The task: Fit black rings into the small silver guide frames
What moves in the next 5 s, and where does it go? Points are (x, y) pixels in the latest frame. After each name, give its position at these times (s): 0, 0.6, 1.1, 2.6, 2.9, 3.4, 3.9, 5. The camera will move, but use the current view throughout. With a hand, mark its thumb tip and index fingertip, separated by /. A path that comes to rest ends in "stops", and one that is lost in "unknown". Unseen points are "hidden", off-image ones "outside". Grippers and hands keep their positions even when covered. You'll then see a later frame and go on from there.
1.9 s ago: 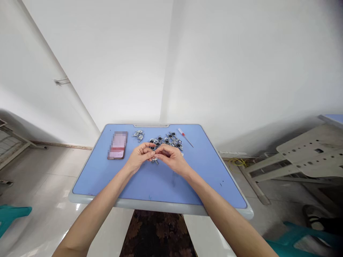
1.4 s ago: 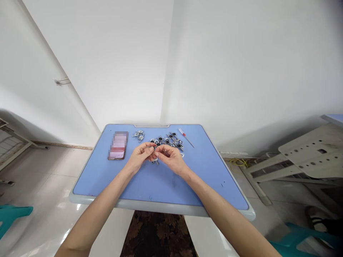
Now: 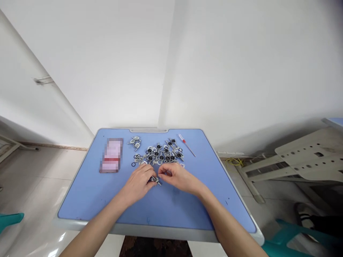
small thin screwdriver: hidden hidden hidden hidden hidden hidden (162, 162) (161, 170)
right hand: (162, 174)/(161, 179) (161, 178)/(160, 182) (162, 178)/(161, 180) (165, 179)/(165, 183) (165, 179)/(165, 183) (164, 180)/(164, 182) (164, 162)/(160, 160) (163, 166)/(159, 169)

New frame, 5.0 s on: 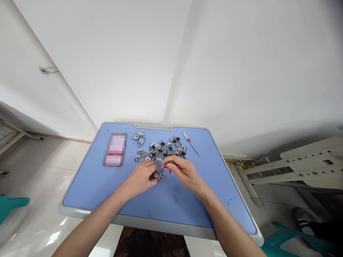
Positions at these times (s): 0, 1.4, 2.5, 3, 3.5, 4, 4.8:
small thin screwdriver: (165, 167) (159, 167) (159, 166) (159, 164) (159, 164) (159, 161) (160, 162)
right hand: (167, 163)/(163, 166) (166, 167)/(158, 162) (164, 168)/(157, 160) (166, 166)/(157, 155) (163, 165)/(157, 158) (161, 162)/(156, 155) (165, 162)/(160, 152)

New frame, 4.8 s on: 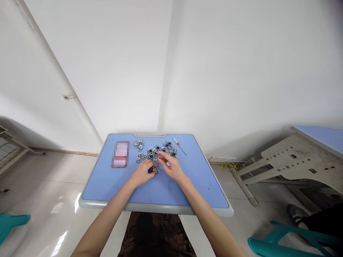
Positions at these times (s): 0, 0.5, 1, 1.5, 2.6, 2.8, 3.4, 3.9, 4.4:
right hand: (160, 160)/(156, 153) (158, 160)/(155, 154) (157, 160)/(155, 156) (160, 158)/(161, 160) (159, 160)/(156, 156) (159, 161)/(154, 154) stops

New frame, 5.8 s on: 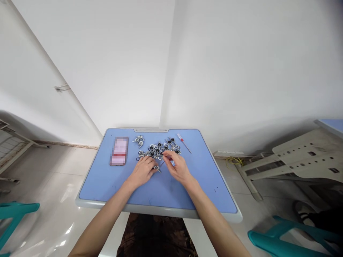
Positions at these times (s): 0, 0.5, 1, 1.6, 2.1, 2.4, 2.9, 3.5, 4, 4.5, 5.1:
small thin screwdriver: (163, 162) (166, 169) (166, 170) hidden hidden hidden hidden hidden hidden (167, 168) (166, 168)
right hand: (165, 158)/(162, 153) (165, 170)/(164, 170) (164, 168)/(162, 171) (167, 167)/(168, 172) (168, 168)/(167, 174) (166, 169)/(165, 174) (171, 170)/(168, 177) (167, 169)/(164, 174) (162, 169)/(160, 173) stops

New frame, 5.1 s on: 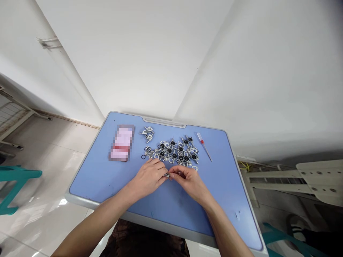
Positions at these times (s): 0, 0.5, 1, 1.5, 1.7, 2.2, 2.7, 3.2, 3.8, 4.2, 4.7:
small thin screwdriver: (176, 175) (176, 176) (177, 175) (177, 175) (176, 177) (177, 178) (177, 176) (184, 168) (183, 170) (191, 170) (191, 169)
left hand: (167, 176)/(166, 176) (167, 176)/(165, 176) (168, 176)/(166, 176) (167, 176)/(166, 176) (168, 176)/(165, 177) (167, 176)/(164, 176) (167, 176)/(164, 176) (167, 176)/(166, 175) (168, 179)/(167, 177) (169, 180)/(173, 178) (171, 180)/(172, 177)
right hand: (171, 173)/(169, 176) (171, 175)/(170, 177) (171, 172)/(168, 176) (172, 174)/(170, 175) (174, 179)/(171, 176) (174, 176)/(169, 176) (176, 177)/(169, 175) (183, 166)/(179, 165) (183, 169)/(179, 168) (191, 166)/(186, 168) (190, 166)/(186, 169)

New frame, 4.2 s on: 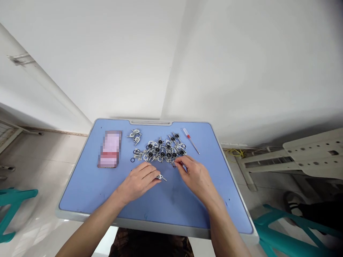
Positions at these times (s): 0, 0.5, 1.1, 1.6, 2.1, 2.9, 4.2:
small silver guide frame: (160, 177) (159, 177) (148, 163) (153, 169) (155, 171) stops
small thin screwdriver: (180, 166) (179, 165) hidden hidden (173, 164) (164, 172) (162, 172)
left hand: (158, 179)/(161, 176) (159, 179)/(161, 175) (150, 165)/(151, 162) (155, 170)/(155, 169) (157, 173)/(157, 171) stops
right hand: (178, 162)/(175, 164) (177, 162)/(174, 165) (182, 157)/(175, 155) (173, 162)/(173, 163) (174, 164)/(171, 165) (162, 169)/(157, 171) (163, 173)/(157, 176)

